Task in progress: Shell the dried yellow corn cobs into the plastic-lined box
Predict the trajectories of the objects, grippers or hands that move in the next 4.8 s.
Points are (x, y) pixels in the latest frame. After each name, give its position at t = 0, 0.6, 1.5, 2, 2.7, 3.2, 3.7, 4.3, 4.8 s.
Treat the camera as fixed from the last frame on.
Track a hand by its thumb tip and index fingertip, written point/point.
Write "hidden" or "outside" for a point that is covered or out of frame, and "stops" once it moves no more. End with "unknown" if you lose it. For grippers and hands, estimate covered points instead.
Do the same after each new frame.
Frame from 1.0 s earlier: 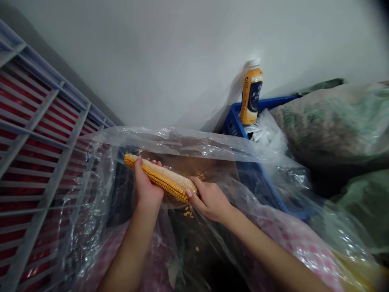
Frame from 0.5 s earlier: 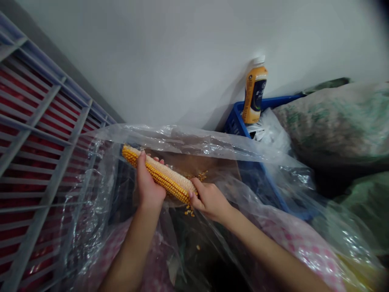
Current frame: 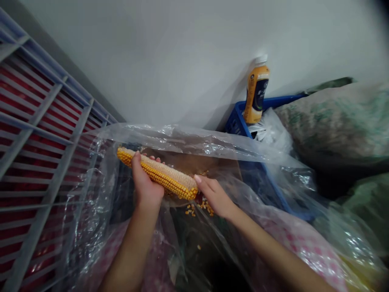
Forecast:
partly shelled yellow corn cob: (158, 174) (160, 175) (159, 175) (159, 175) (165, 176) (163, 174) (163, 174) (164, 174) (166, 175)
right hand: (193, 178)/(192, 193) (189, 187)/(194, 200) (187, 187)/(192, 197) (188, 187)/(195, 198) (185, 193)/(198, 194) (207, 167)/(190, 187) (191, 178)/(196, 191) (201, 171)/(197, 191) (207, 167)/(200, 192)

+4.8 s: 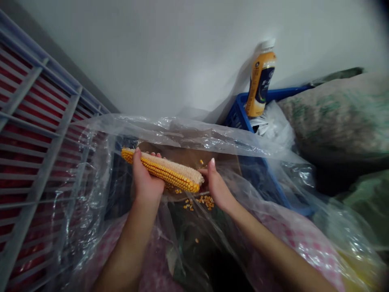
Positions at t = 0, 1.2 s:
right hand: (206, 162)/(198, 187) (204, 159)/(209, 170)

